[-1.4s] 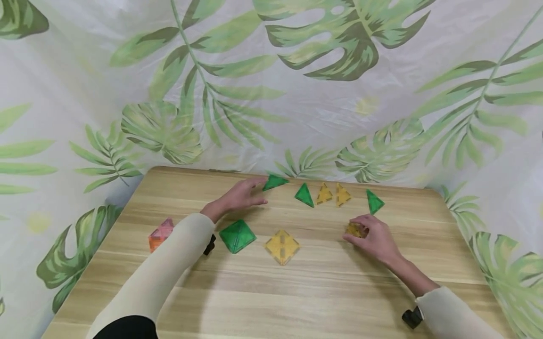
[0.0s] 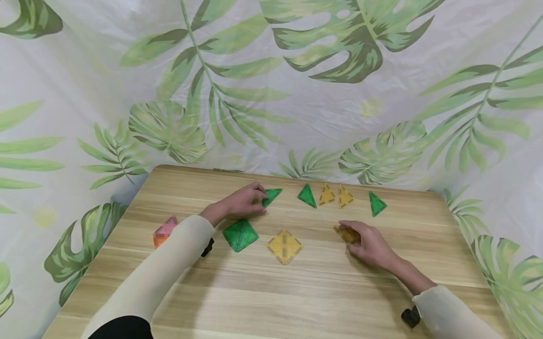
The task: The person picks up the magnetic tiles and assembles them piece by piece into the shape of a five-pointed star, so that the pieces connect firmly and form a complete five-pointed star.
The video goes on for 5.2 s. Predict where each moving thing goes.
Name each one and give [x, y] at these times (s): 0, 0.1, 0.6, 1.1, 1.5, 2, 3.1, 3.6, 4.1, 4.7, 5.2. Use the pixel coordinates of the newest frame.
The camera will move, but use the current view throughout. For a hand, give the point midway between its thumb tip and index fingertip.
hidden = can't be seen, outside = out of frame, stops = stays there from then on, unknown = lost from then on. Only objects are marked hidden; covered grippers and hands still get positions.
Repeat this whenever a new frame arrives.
green triangular magnetic tile: [271, 196] [271, 198] [270, 199] [271, 199] [267, 199] [256, 198] [253, 203] stops
yellow triangular magnetic tile: [347, 234] [347, 234] [349, 234] [347, 234] [336, 227] [305, 217] [272, 208] [266, 208] [264, 208] [264, 202] [264, 202]
left hand: [258, 204] [257, 206] [261, 201] [261, 201] [257, 201] [247, 201] [244, 205] [246, 207] [246, 208] [258, 201] [282, 196]
right hand: [332, 232] [333, 233] [341, 233] [340, 233] [329, 224] [298, 214] [265, 204] [259, 204] [256, 204] [283, 204] [331, 200]

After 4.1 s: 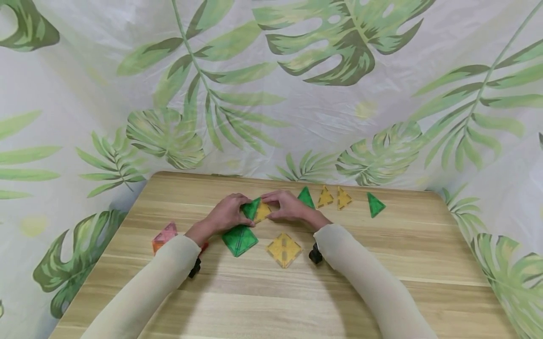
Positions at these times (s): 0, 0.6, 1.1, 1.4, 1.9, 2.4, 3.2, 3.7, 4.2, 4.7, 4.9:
green triangular magnetic tile: [305, 197] [305, 197] [305, 197] [305, 197] [305, 197] [307, 198] [307, 199] [303, 199] [294, 205] [290, 213] [291, 216]
green triangular magnetic tile: [375, 204] [375, 204] [375, 204] [375, 204] [375, 205] [375, 206] [374, 207] [371, 207] [348, 209] [325, 213] [318, 215]
left hand: [245, 212] [256, 205] [280, 199] [291, 197] [297, 196] [301, 197] [302, 197] [298, 198] [290, 204] [286, 212] [286, 215]
right hand: [255, 207] [281, 207] [329, 202] [349, 202] [358, 206] [359, 206] [359, 209] [355, 210] [334, 212] [311, 215] [304, 218]

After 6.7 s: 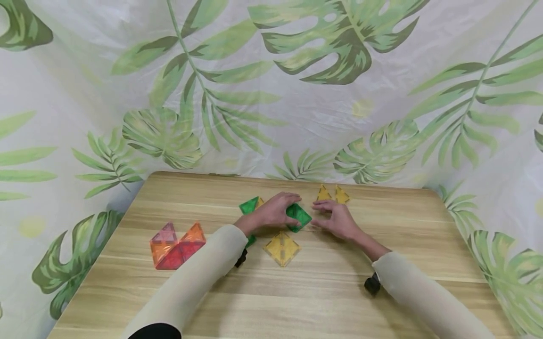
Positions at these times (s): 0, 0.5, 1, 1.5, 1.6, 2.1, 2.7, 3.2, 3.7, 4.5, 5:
yellow triangular magnetic tile: [323, 194] [323, 196] [324, 196] [320, 198] [319, 199] [315, 200] [314, 202] [316, 202] [315, 202] [322, 214] [324, 234]
yellow triangular magnetic tile: [341, 195] [341, 196] [341, 197] [342, 198] [342, 198] [343, 201] [343, 201] [344, 201] [344, 202] [347, 207] [350, 222]
left hand: [292, 210] [309, 200] [312, 201] [306, 204] [306, 203] [297, 196] [306, 200] [304, 202] [304, 199] [310, 208] [312, 226]
right hand: [302, 213] [330, 199] [328, 200] [330, 202] [330, 202] [332, 204] [331, 204] [331, 204] [332, 204] [336, 209] [340, 225]

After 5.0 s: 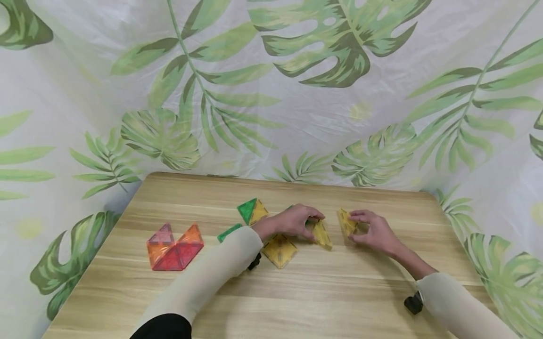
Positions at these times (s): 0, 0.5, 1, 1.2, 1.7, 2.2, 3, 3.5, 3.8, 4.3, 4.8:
yellow triangular magnetic tile: [348, 224] [342, 240] [338, 241] stops
red, orange and pink tile assembly: [175, 250] [175, 250] [175, 250] [175, 250] [175, 250] [175, 250] [175, 250] [175, 250] [175, 250] [175, 249] [175, 271]
left hand: [310, 228] [310, 233] [311, 234] [312, 235] [313, 235] [305, 230] [236, 218] [191, 227] [174, 232] [161, 245] [163, 260]
right hand: [338, 227] [332, 243] [327, 247] [325, 247] [323, 247] [317, 240] [246, 242] [208, 247] [193, 246] [175, 255] [182, 278]

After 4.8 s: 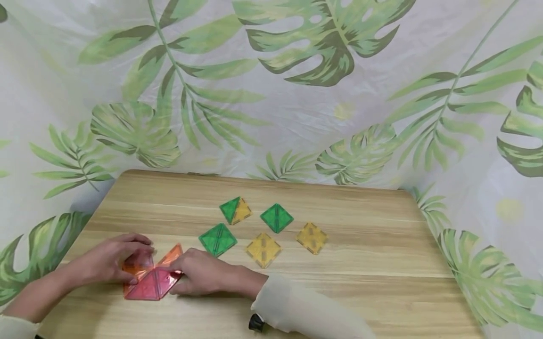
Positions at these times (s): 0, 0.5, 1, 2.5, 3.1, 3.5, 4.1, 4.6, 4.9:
red, orange and pink tile assembly: [153, 276] [168, 295] [207, 306] [267, 301] [267, 302] [267, 303] [268, 303] [268, 301] [269, 296]
left hand: [140, 264] [156, 280] [193, 291] [235, 286] [239, 284] [242, 283] stops
right hand: [161, 283] [176, 298] [213, 306] [278, 287] [272, 284] [271, 284] [273, 274] [275, 268] [277, 262]

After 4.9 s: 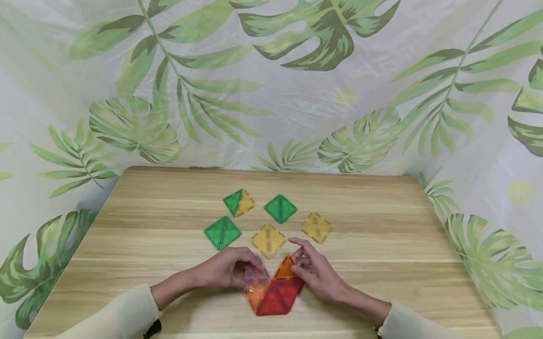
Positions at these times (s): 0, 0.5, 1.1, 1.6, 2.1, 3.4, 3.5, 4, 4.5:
left hand: [248, 278] [247, 271] [248, 269] [250, 275] [254, 280] [255, 274] [255, 273] [247, 243] [249, 241]
right hand: [280, 253] [281, 260] [282, 270] [281, 271] [276, 275] [276, 277] [275, 276] [276, 244] [268, 238]

